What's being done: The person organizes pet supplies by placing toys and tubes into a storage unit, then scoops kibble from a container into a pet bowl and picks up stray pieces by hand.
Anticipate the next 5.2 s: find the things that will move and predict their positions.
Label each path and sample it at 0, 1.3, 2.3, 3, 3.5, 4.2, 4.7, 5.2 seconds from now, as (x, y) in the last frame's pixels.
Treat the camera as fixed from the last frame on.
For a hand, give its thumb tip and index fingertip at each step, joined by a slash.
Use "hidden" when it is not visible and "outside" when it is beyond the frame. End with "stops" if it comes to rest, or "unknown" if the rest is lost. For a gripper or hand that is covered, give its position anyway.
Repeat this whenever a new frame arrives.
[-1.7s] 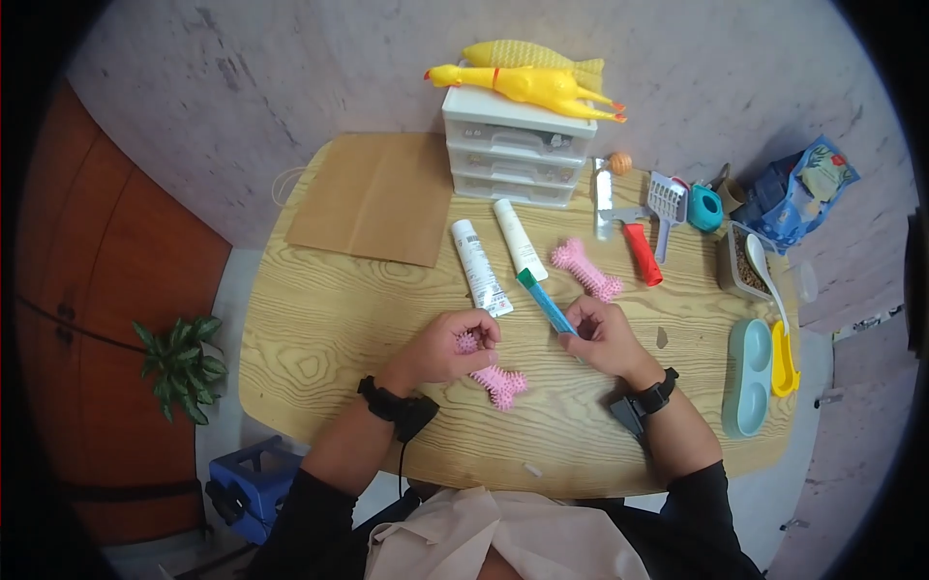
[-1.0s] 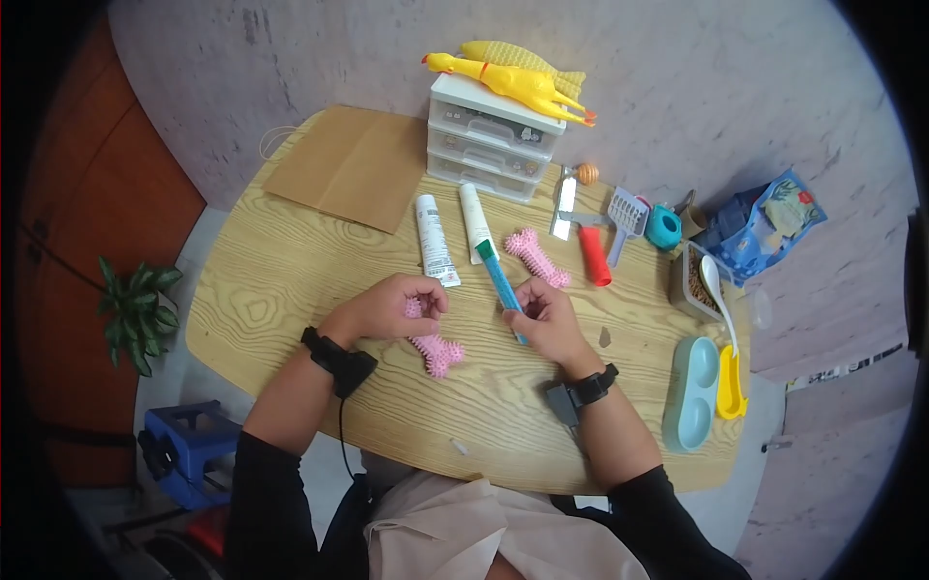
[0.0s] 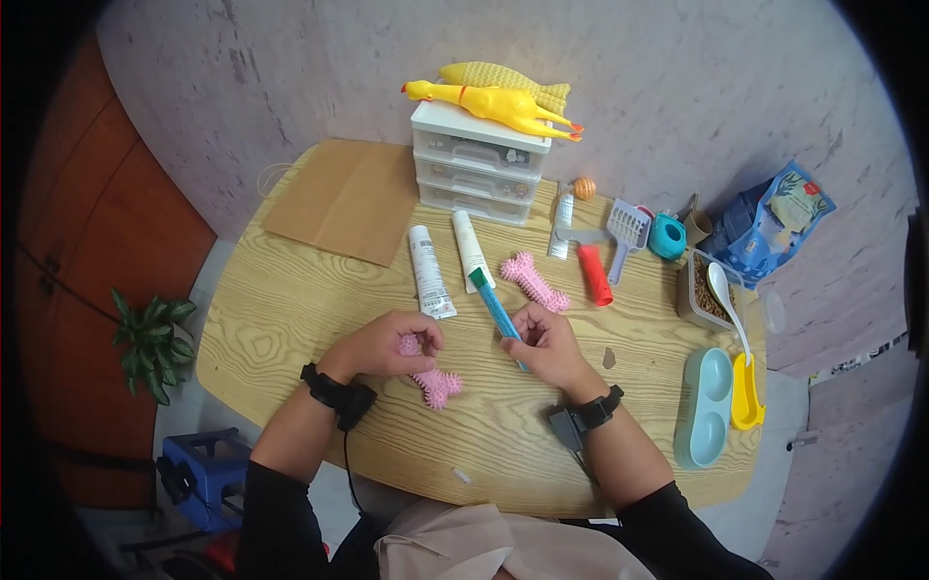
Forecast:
blue and green flat packet: (498, 313) (478, 327) (487, 324) (490, 329) (490, 336) stops

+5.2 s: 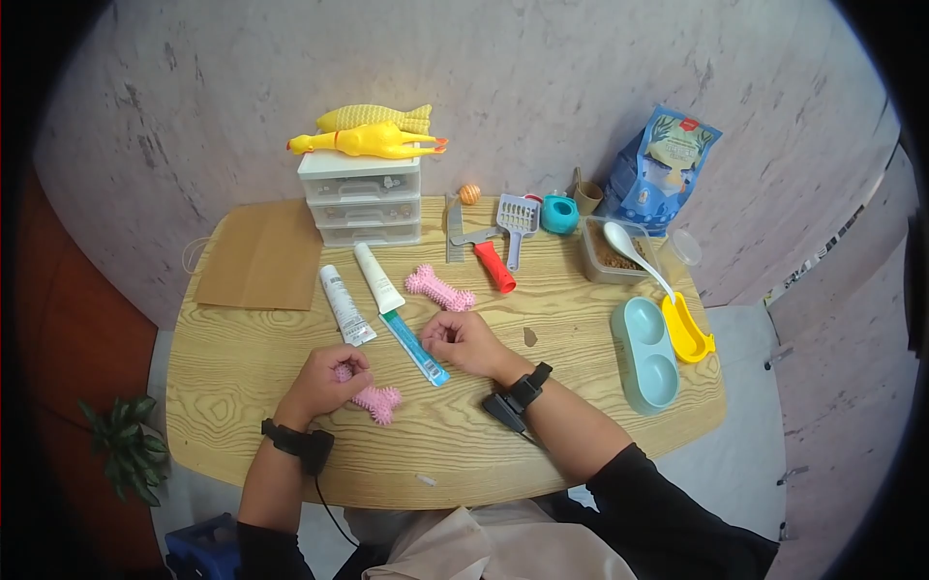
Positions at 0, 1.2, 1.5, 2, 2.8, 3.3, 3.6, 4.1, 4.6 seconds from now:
right hand: (426, 347)/(424, 344) (426, 346)/(424, 343) (425, 346)/(424, 344) (428, 344)/(425, 341) (435, 344)/(431, 337) (436, 339)/(433, 336) (435, 348)/(433, 346) (460, 345)/(455, 338) (454, 348)/(442, 336)

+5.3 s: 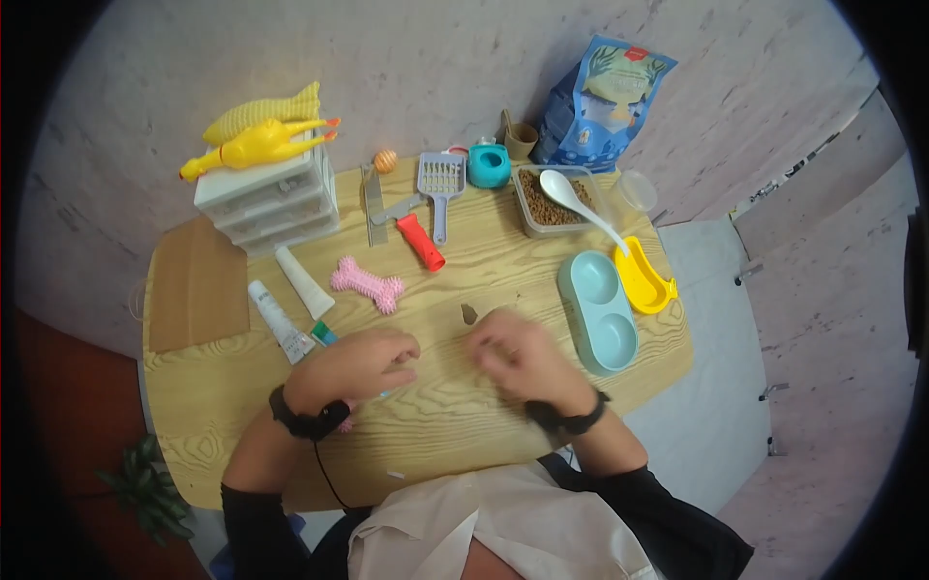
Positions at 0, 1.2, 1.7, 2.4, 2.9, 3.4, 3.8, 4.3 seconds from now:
light blue double pet bowl: (598, 312) (501, 319) (498, 319) (496, 315) (509, 314) (522, 302) stops
left hand: (415, 373)/(413, 354) (489, 334)/(483, 278) (477, 337)/(462, 297) (474, 327)/(459, 288) (489, 319)/(480, 299) (502, 303)/(492, 297) stops
right hand: (496, 346)/(495, 336) (562, 329)/(573, 339) (604, 257)/(614, 255) (619, 239)/(635, 229) (606, 225)/(615, 222) (619, 225)/(613, 221) (618, 200)/(618, 204) (612, 216)/(605, 221)

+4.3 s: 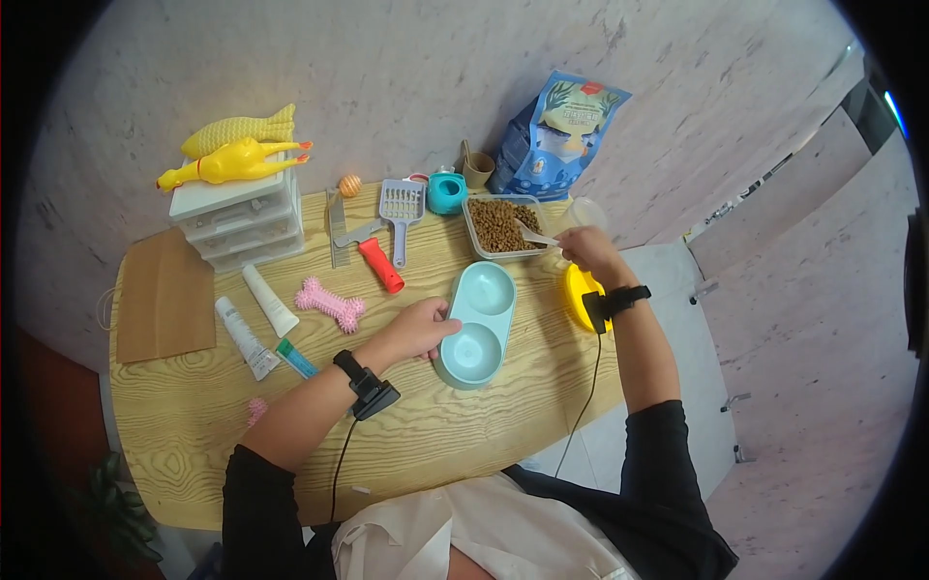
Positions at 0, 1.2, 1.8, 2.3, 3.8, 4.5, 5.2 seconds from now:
white plastic spoon: (528, 235) (513, 291) (540, 236) (528, 224) (549, 242) (514, 293) (522, 280)
right hand: (563, 240)/(556, 246) (554, 314)/(552, 307) (584, 279)/(574, 258) (554, 244)/(556, 249) (588, 259)/(585, 261) (557, 314)/(552, 308) (563, 320)/(558, 307)

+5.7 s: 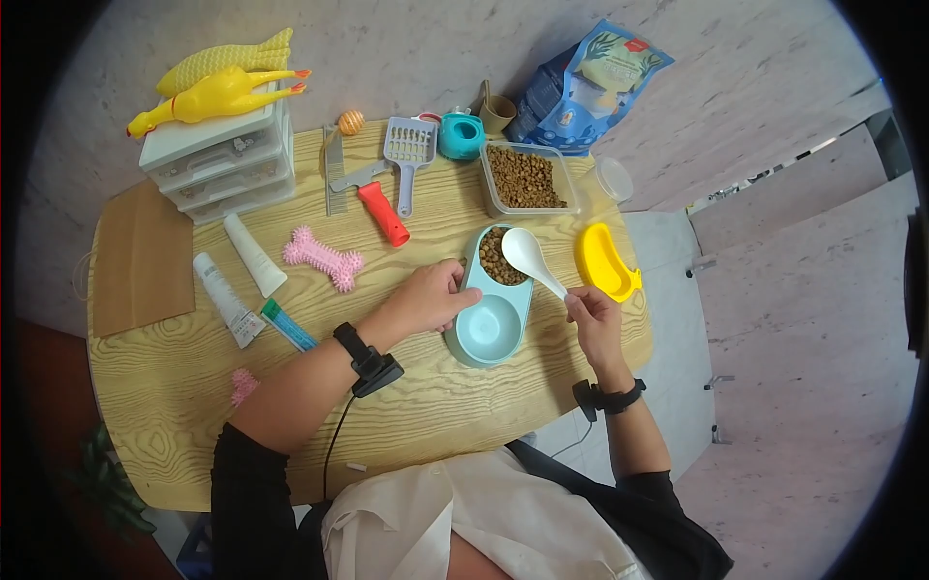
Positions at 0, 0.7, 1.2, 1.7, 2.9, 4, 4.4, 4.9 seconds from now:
white plastic spoon: (536, 267) (524, 274) (536, 246) (522, 254) (560, 247) (559, 255) (569, 191) (568, 193)
right hand: (569, 295)/(565, 297) (564, 300)/(560, 302) (575, 276)/(570, 277) (563, 281)/(559, 282) (594, 281)/(589, 281) (596, 288)/(589, 288) (604, 216)/(597, 212) (601, 224)/(595, 221)

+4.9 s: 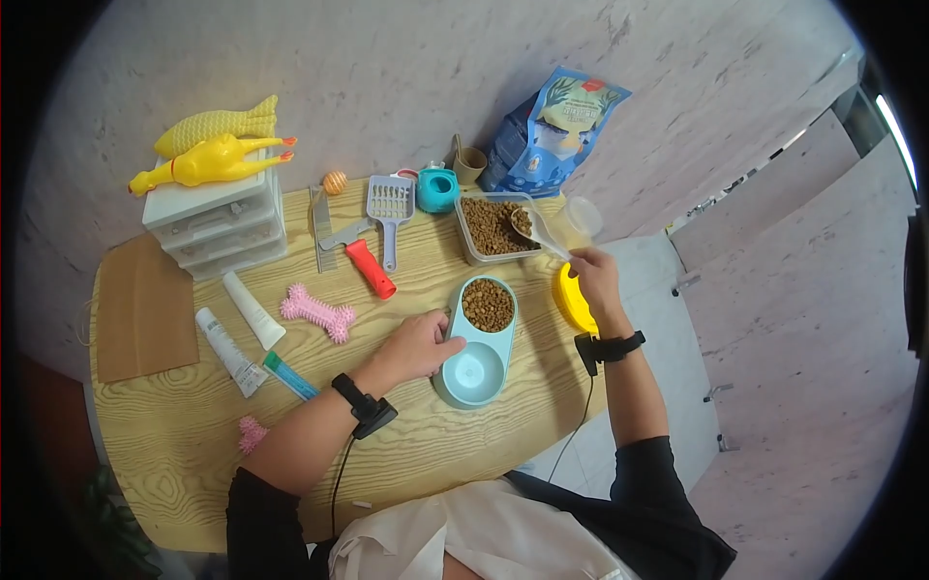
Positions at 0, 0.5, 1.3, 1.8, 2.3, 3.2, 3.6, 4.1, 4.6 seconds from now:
white plastic spoon: (540, 235) (526, 301) (533, 294) (519, 300) (508, 307) (520, 312) (518, 304) stops
right hand: (573, 260)/(568, 258) (573, 329)/(568, 324) (578, 331)/(572, 319) (560, 324)/(553, 320) (554, 331)/(547, 328) (565, 333)/(558, 329) (562, 327)/(555, 325) stops

